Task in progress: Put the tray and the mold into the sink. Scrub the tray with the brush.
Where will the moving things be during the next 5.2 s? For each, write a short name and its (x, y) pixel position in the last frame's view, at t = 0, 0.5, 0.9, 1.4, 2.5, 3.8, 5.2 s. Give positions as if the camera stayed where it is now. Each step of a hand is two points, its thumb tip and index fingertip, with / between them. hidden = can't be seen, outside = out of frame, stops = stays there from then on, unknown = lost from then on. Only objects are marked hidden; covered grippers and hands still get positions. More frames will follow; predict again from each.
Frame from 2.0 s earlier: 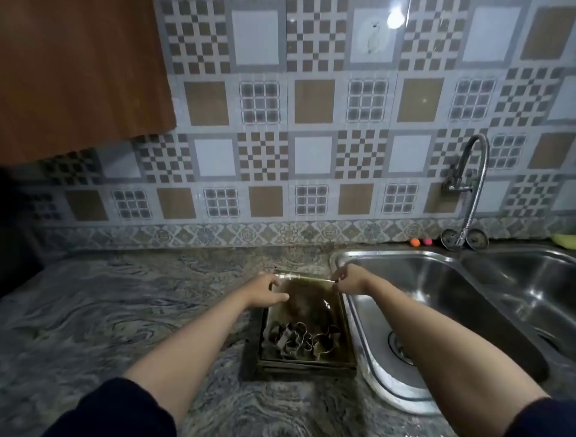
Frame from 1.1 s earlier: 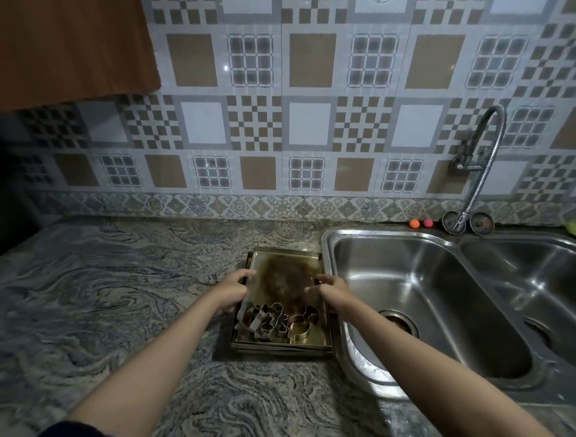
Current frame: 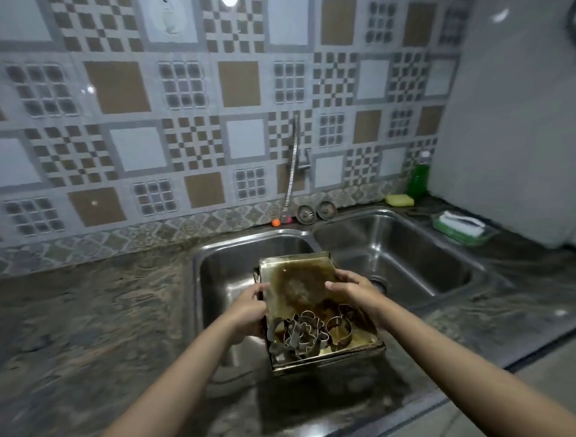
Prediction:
stained metal baking tray: (312, 306) (411, 266) (404, 242) (385, 260) (377, 263) (377, 263) (381, 251)
bunch of metal cookie cutters: (313, 332) (411, 288) (403, 261) (387, 283) (381, 289) (406, 302) (410, 312)
left hand: (266, 311)/(272, 287) (374, 277)/(378, 256) (377, 250)/(374, 232) (372, 265)/(360, 254) (378, 280)/(365, 276) (414, 290)/(404, 282) (364, 255)/(359, 243)
right hand: (326, 286)/(330, 272) (420, 245)/(417, 238) (411, 225)/(410, 218) (392, 251)/(388, 244) (396, 278)/(388, 263) (426, 293)/(401, 282) (427, 221)/(424, 211)

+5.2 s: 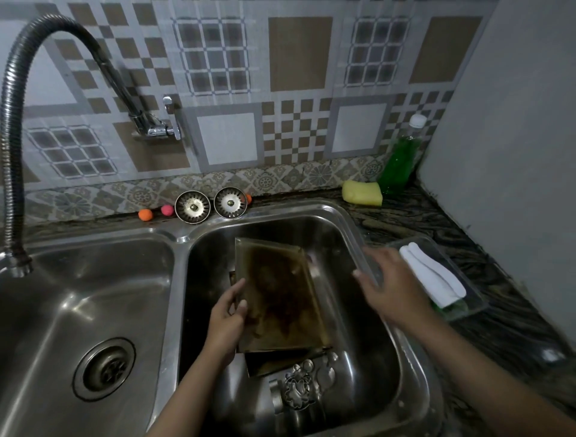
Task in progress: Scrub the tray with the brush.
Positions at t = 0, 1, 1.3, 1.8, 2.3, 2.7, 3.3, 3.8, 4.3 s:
stained metal baking tray: (278, 296) (271, 281) (281, 291) (262, 290) (254, 294) (264, 300) (239, 294) (270, 311) (243, 281)
white scrub brush with green bristles: (432, 275) (273, 315) (258, 334) (287, 275) (263, 285) (289, 259) (263, 290) (260, 255) (290, 290)
left hand: (244, 303)/(245, 279) (236, 303)/(237, 282) (233, 314)/(230, 287) (243, 301)/(234, 275) (242, 306)/(233, 280) (234, 306)/(228, 283) (205, 302)/(205, 279) (232, 313)/(235, 289) (215, 295)/(215, 272)
right hand: (355, 272)/(362, 246) (262, 325)/(270, 267) (248, 351)/(244, 290) (272, 280)/(289, 253) (250, 284)/(269, 256) (274, 258)/(292, 234) (250, 294)/(262, 265) (248, 255)/(263, 232) (279, 292)/(291, 267)

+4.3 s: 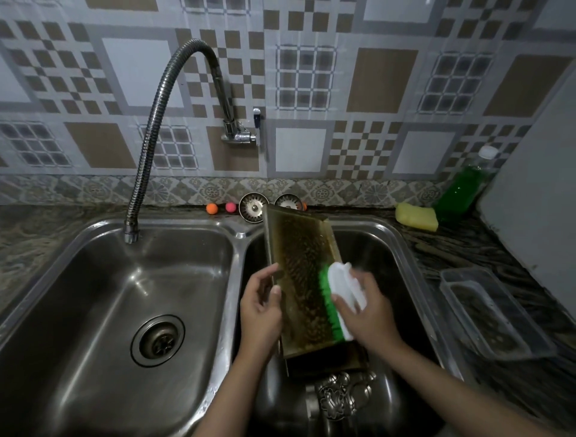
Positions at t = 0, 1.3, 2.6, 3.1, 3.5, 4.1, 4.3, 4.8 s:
stained metal baking tray: (304, 280) (312, 287) (337, 317) (308, 278) (294, 265) (302, 286) (303, 282) (321, 294)
white scrub brush with green bristles: (343, 297) (375, 278) (353, 259) (357, 273) (334, 301) (347, 302) (342, 256) (367, 236)
left hand: (277, 288)/(282, 267) (265, 297)/(265, 279) (307, 314)/(305, 288) (281, 284)/(276, 259) (276, 272)/(266, 246) (276, 287)/(275, 266) (303, 293)/(306, 274) (314, 300)/(314, 275)
right hand: (334, 297)/(347, 275) (354, 306)/(349, 283) (343, 262)/(358, 226) (344, 276)/(363, 242) (322, 306)/(341, 268) (334, 309)/(349, 267) (320, 270)/(322, 239) (335, 251)/(338, 231)

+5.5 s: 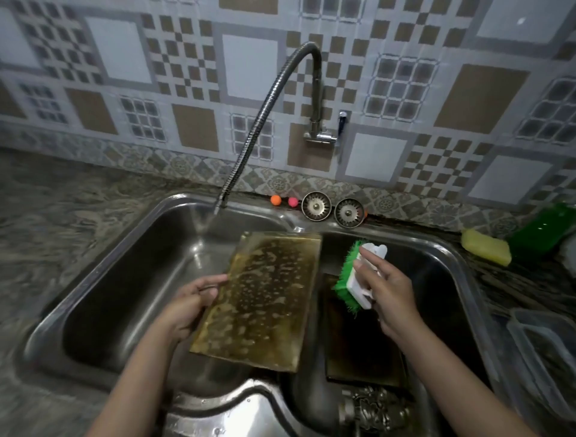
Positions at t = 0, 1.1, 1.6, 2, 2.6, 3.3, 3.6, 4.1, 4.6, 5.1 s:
stained metal baking tray: (262, 299) (211, 302) stops
stained metal baking tray: (360, 338) (357, 329) (369, 327) (379, 304) (404, 303) (381, 274) (390, 279) (371, 250) (398, 280) (357, 257)
white scrub brush with green bristles: (362, 275) (401, 331) (468, 345) (572, 353) (490, 312) (381, 287) (384, 277) (411, 270) (382, 253) (450, 262)
left hand: (219, 295)/(229, 281) (346, 315)/(342, 308) (347, 311)/(355, 301) (362, 293)/(369, 277) (374, 281)/(381, 272) (344, 259)/(352, 249) (357, 272)/(363, 257) (344, 246)/(346, 228) (365, 269)/(372, 252) (314, 255)/(319, 240)
right hand: (353, 263)/(357, 248) (395, 327)/(405, 305) (457, 343)/(475, 315) (557, 351)/outside (483, 311)/(504, 284) (378, 295)/(388, 265) (376, 283)/(389, 256) (402, 274)/(417, 251) (376, 256)/(388, 232) (433, 271)/(450, 241)

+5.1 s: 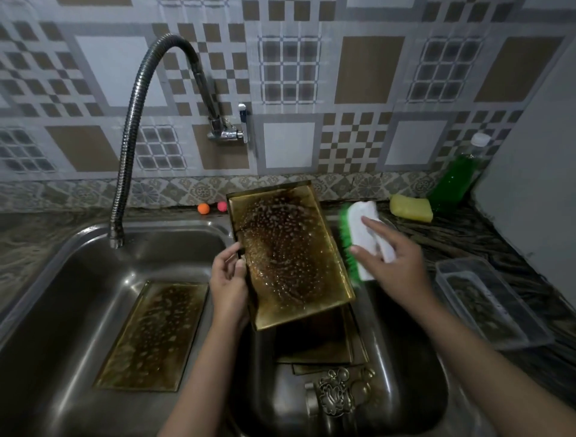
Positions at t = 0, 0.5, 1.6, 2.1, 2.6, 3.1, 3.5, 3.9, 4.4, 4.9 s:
stained metal baking tray: (287, 252) (319, 274) (333, 309) (334, 297) (307, 270) (291, 270) (308, 293) (312, 279) (245, 300) (152, 339)
white scrub brush with green bristles: (364, 239) (372, 267) (323, 256) (346, 242) (331, 273) (351, 252) (350, 232) (376, 236) (302, 255) (315, 289)
left hand: (242, 262)/(242, 246) (272, 280)/(276, 264) (305, 288)/(300, 282) (302, 286)/(296, 274) (293, 267)/(284, 257) (297, 274)/(302, 256) (322, 293)/(333, 278) (272, 276)/(278, 263) (183, 307)/(192, 290) (94, 332)/(108, 322)
right hand: (352, 251)/(361, 218) (355, 283)/(350, 265) (313, 260)/(333, 217) (336, 239)/(356, 209) (320, 274)/(343, 239) (332, 264)/(335, 236) (312, 245)/(317, 232) (353, 231)/(357, 216) (292, 247)/(292, 232) (308, 284)/(306, 268)

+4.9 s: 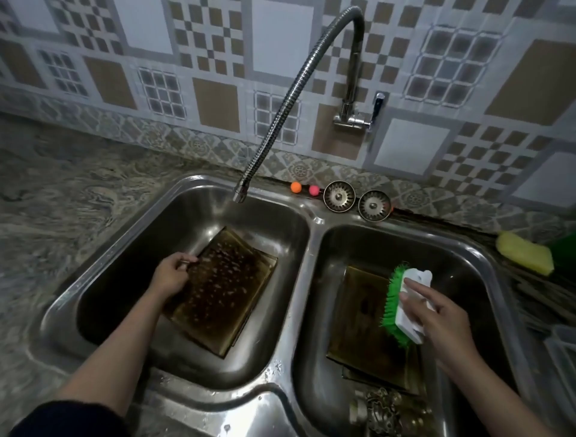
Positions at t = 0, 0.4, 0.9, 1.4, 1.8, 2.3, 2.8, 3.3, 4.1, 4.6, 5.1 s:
stained metal baking tray: (371, 326) (371, 326) (377, 324) (406, 321) (423, 307) (425, 308) (437, 320) (400, 292) (408, 292) (407, 279) (379, 287)
white scrub brush with green bristles: (408, 305) (428, 324) (470, 367) outside outside outside (451, 263) (395, 309) (432, 297) (410, 291) (509, 308)
left hand: (184, 268)/(196, 263) (275, 247)/(277, 239) (357, 324)/(351, 316) (378, 310)/(380, 291) (392, 297)/(408, 278) (391, 296)/(400, 275) (383, 299)/(394, 278) (349, 284)/(358, 266) (363, 291)/(373, 268) (366, 290)/(375, 266) (326, 296)/(331, 269)
right hand: (401, 297)/(403, 279) (425, 315)/(437, 296) (466, 358)/(476, 341) outside outside outside (437, 261)/(464, 239) (385, 321)/(399, 277) (418, 305)/(446, 266) (396, 293)/(425, 258) (462, 332)/(479, 290)

